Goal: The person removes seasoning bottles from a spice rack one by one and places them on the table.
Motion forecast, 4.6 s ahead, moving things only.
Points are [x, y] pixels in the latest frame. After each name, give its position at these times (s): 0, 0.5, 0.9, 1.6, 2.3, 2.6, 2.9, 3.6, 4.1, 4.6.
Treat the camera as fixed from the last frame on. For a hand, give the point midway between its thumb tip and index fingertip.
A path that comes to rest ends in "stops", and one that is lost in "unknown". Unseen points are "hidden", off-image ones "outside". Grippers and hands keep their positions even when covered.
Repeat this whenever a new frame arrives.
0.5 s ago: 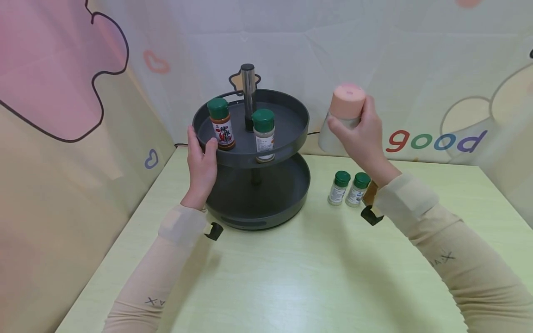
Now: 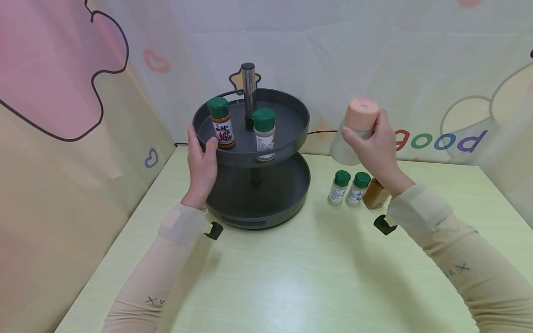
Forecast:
clear jar with pink lid: [355, 131] [369, 142] [385, 148] [406, 151] [421, 156] [424, 158] [424, 163] [418, 174] [414, 182] [412, 185]
right hand: [349, 122] [365, 132] [380, 138] [401, 141] [415, 147] [417, 149] [418, 153] [413, 166] [409, 174] [406, 178]

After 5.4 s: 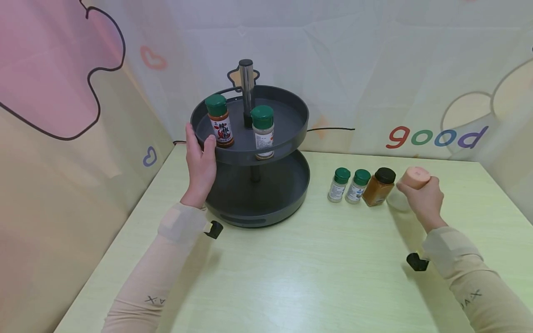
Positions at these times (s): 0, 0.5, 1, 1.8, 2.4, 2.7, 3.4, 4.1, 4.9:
right hand: [403, 180] [403, 180] [405, 179] [411, 172] [415, 164] [413, 160] [412, 160] [415, 159] [389, 151]

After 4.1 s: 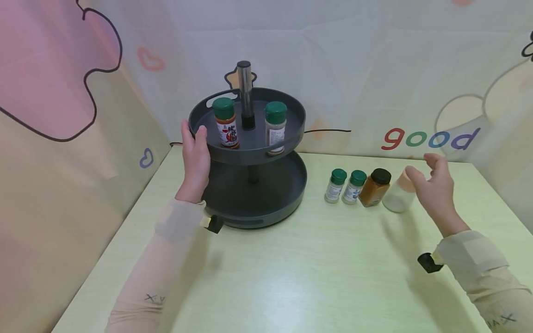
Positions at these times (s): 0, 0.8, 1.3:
right hand: [410, 159] [385, 152] unknown

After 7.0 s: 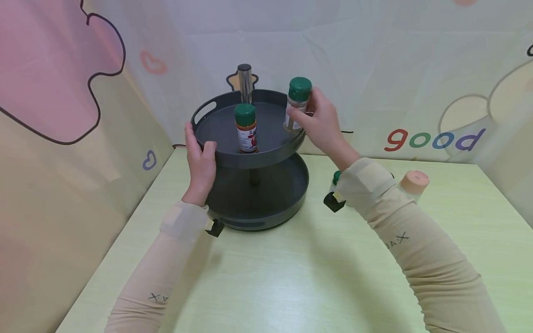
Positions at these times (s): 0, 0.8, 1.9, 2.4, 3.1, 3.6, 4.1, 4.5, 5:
tall green-capped bottle of pale seasoning: [297, 105] [318, 109] [337, 126] [344, 134] [359, 144] [374, 149] [387, 153] [399, 155] [419, 154]
right hand: [293, 106] [312, 106] [330, 121] [337, 129] [351, 138] [366, 144] [379, 148] [390, 149] [408, 148]

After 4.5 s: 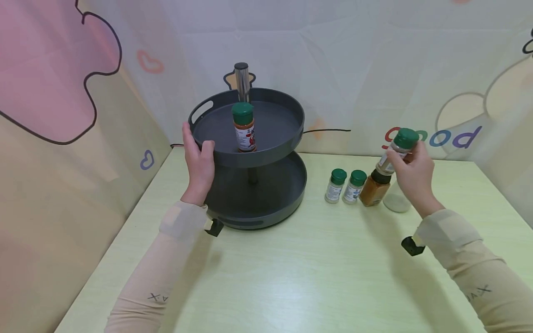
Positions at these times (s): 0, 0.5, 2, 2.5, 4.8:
tall green-capped bottle of pale seasoning: [396, 153] [416, 152] [451, 158] [451, 168] [430, 194]
right hand: [388, 147] [405, 146] [441, 152] [441, 160] [422, 188]

